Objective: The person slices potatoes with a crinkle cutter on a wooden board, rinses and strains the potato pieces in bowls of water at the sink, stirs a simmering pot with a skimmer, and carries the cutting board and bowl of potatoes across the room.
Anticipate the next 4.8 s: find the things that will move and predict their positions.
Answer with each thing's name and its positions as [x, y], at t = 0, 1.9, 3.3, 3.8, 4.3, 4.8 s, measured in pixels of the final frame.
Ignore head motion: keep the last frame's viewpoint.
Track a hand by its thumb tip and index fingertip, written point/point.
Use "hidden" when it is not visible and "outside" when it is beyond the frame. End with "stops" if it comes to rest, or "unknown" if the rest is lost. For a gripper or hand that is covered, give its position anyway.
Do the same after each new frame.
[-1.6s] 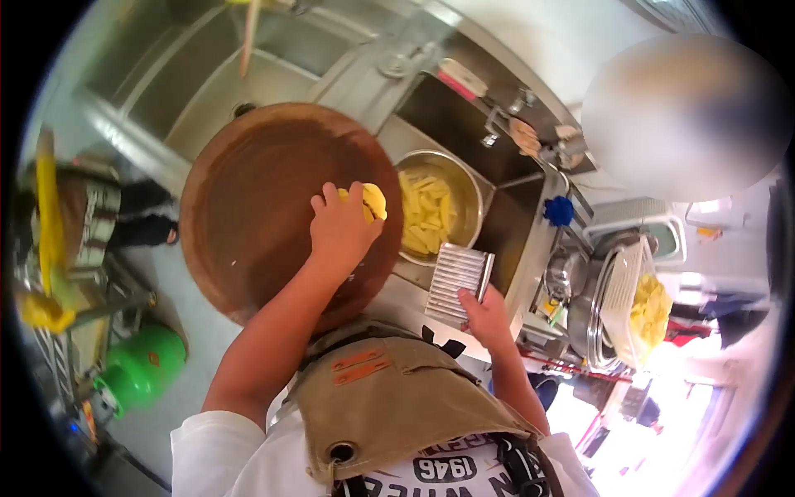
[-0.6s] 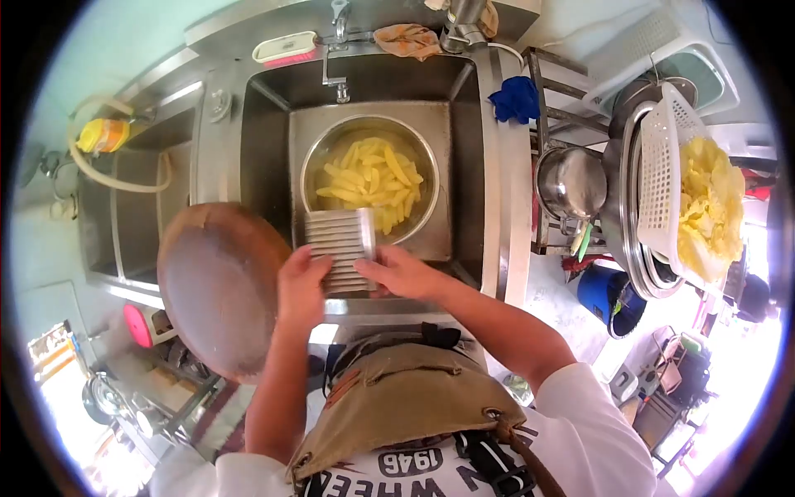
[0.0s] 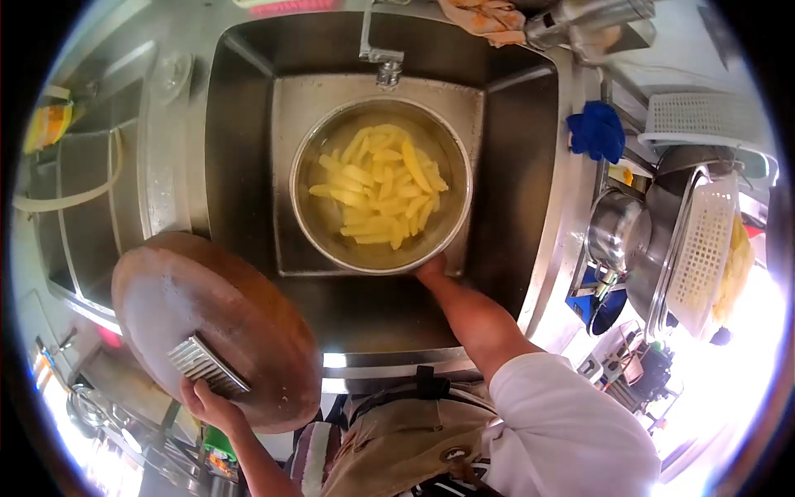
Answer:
steel crinkle cutter: [207, 368] hidden [397, 102] [373, 111] [360, 144] [171, 29]

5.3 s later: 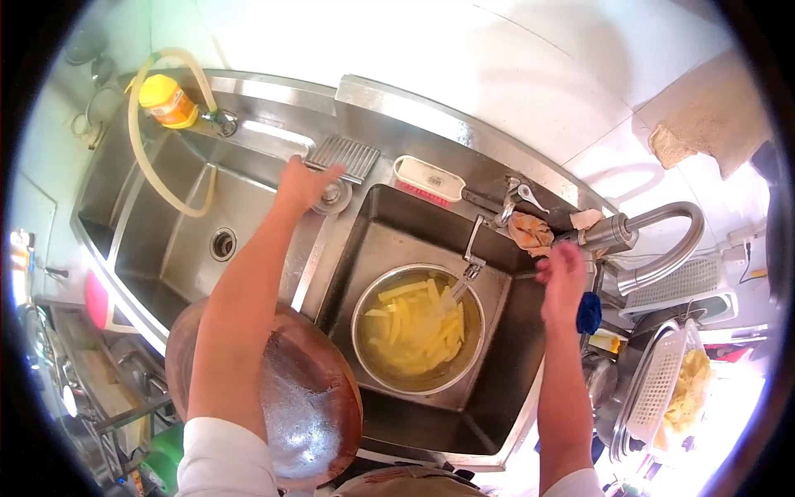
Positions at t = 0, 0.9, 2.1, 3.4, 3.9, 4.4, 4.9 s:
round cream plastic colander: hidden hidden hidden [649, 440] [658, 469] outside outside
left hand: [335, 172]/[302, 163] [353, 193]/[320, 163] [509, 364]/[509, 354] [668, 439]/[665, 428] [675, 440]/[668, 431] [658, 443]/[656, 433] [651, 453]/[650, 439]
right hand: [550, 252]/[556, 245] [524, 220]/[532, 212] [510, 451]/[511, 435] [654, 442]/[651, 444] [656, 485]/[654, 486] unknown

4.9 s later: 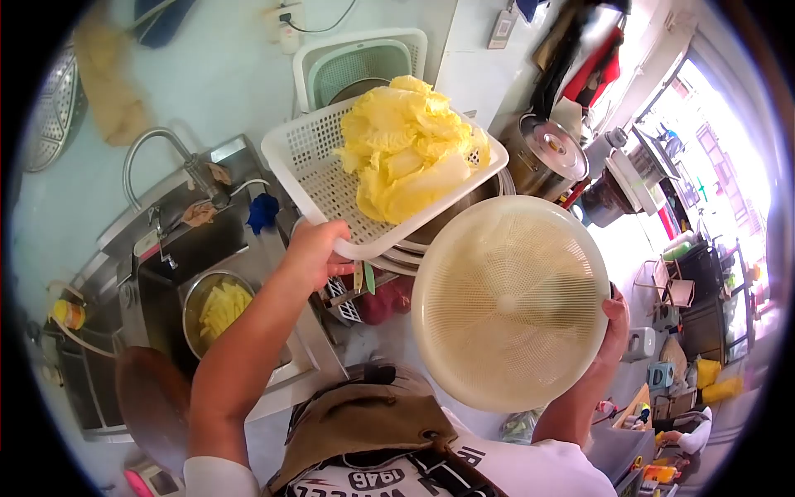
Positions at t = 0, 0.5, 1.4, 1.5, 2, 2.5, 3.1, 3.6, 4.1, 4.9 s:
large steel mixing bowl: [224, 314] [224, 314] [224, 314] [224, 314] [224, 314] [224, 314] [224, 320] [234, 321] [243, 327] [233, 333]
round cream plastic colander: [512, 303] [483, 316] [230, 310] [186, 316] [172, 357] [158, 360] [135, 406] [142, 414] stops
green and black cloth: hidden hidden [344, 344] [311, 338] [201, 225] [250, 208] [252, 215] stops
pile of crinkle-cut potato strips: [225, 309] [225, 309] [225, 309] [225, 309] [225, 309] [225, 309] [222, 321] [230, 324] [239, 327] [228, 327]
left hand: [346, 230]/[346, 221] [327, 226]/[328, 233] [187, 363]/[188, 342] [168, 371]/[169, 351] [166, 406]/[165, 394] [150, 406]/[148, 396] [144, 443]/[145, 439] [154, 447]/[160, 444] [190, 404]/[194, 403] [193, 336]/[196, 344]
right hand: [610, 303]/[593, 280] [593, 306]/[567, 273] [355, 341]/[357, 335] [309, 342]/[313, 337] [183, 187]/[187, 188] [237, 225]/[244, 218] [243, 320]/[248, 315] [244, 308]/[248, 302] [274, 315]/[281, 313] [258, 295]/[273, 307]

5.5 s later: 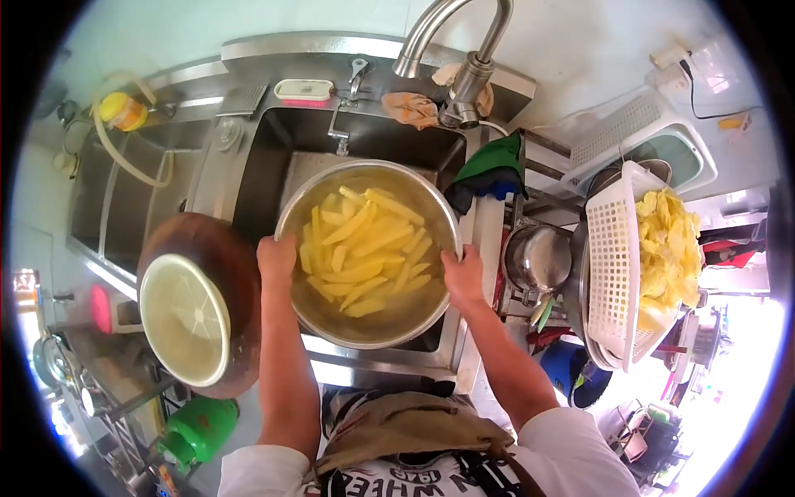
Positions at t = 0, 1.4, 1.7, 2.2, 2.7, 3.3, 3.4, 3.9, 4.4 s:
large steel mixing bowl: [368, 253] [452, 323] [450, 323] [448, 324] [431, 311] [401, 255] [396, 242] [346, 208] [304, 200]
round cream plastic colander: [186, 319] [185, 320] [231, 302] [360, 250] [377, 262] [372, 232] [370, 232] stops
pile of crinkle-cut potato strips: [365, 250] [443, 315] [440, 317] [441, 319] [408, 297] [365, 256] [362, 247] [370, 231] [371, 235]
left hand: [290, 237]/[284, 243] [165, 354]/[151, 341] [197, 349]/[186, 324] [314, 278]/[311, 253] [334, 288]/[338, 268] [336, 267]/[334, 247] [332, 266]/[330, 246] [324, 258]/[324, 240] [325, 267]/[325, 248]
right hand: [447, 252]/[453, 252] [520, 358]/[525, 351] [511, 371]/[510, 362] [510, 372]/[509, 361] [517, 343]/[514, 328] [482, 238]/[486, 232] [467, 220]/[469, 217] [390, 181]/[375, 124] [327, 174]/[306, 101]

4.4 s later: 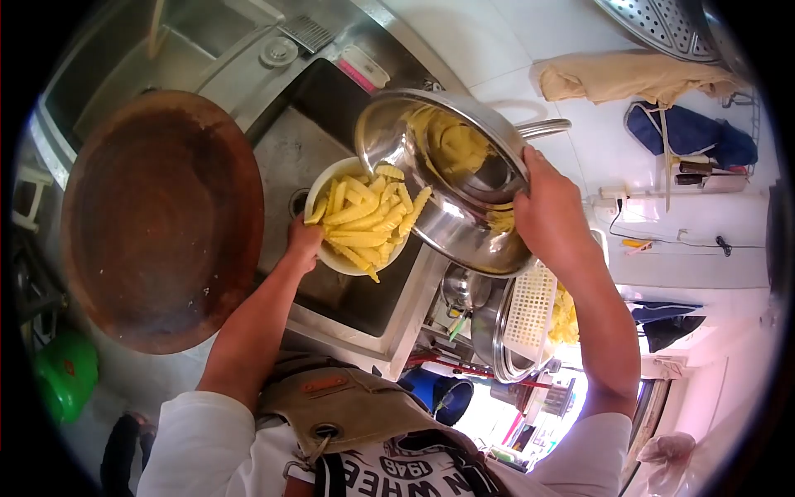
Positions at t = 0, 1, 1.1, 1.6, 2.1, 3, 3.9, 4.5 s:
large steel mixing bowl: [452, 181] [488, 267] [482, 283] [444, 287] [470, 274] [451, 305] [446, 292] [446, 293]
round cream plastic colander: [358, 216] [333, 203] [339, 185] [180, 145] [140, 213] stops
pile of crinkle-cut potato strips: [366, 219] [333, 203] [337, 187] [179, 147] [141, 213] stops
pair of small potato strips: hidden hidden hidden [349, 271] [349, 271] [350, 261] [443, 124] [357, 158]
left hand: [320, 230]/[323, 214] [302, 234]/[300, 212] [308, 223]/[305, 201] [137, 226]/[134, 205] [120, 294]/[110, 275] [346, 260]/[344, 259] [459, 115]/[452, 110] [357, 138]/[359, 139]
right hand: [531, 193]/[534, 151] [557, 321]/[556, 311] [540, 339]/[540, 334] [486, 353]/[484, 350] [505, 346]/[506, 345] [516, 354]/[516, 349] [508, 354]/[503, 348] [508, 356]/[504, 344]

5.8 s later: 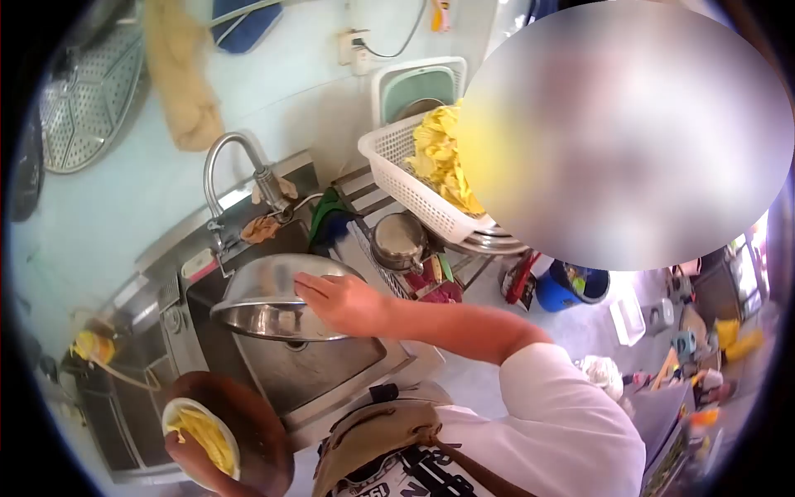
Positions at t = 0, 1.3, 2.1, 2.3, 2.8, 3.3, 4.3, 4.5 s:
large steel mixing bowl: [288, 299] [277, 321] [283, 314] [293, 317] [279, 327] [295, 317] [225, 296] [243, 295]
left hand: [182, 430]/[174, 430] [228, 353]/[227, 354] [270, 364]/[270, 369] [274, 364]/[280, 369] [253, 354]/[245, 355] [282, 361]/[283, 363] [213, 336]/[212, 340] [225, 322]/[217, 327]
right hand: [323, 307]/[305, 286] [322, 292]/[323, 293] [301, 275]/[301, 277] [308, 270]/[309, 270] [323, 310]/[330, 315] [323, 284]/[324, 288] [211, 268]/[214, 264] [207, 316]/[213, 317]

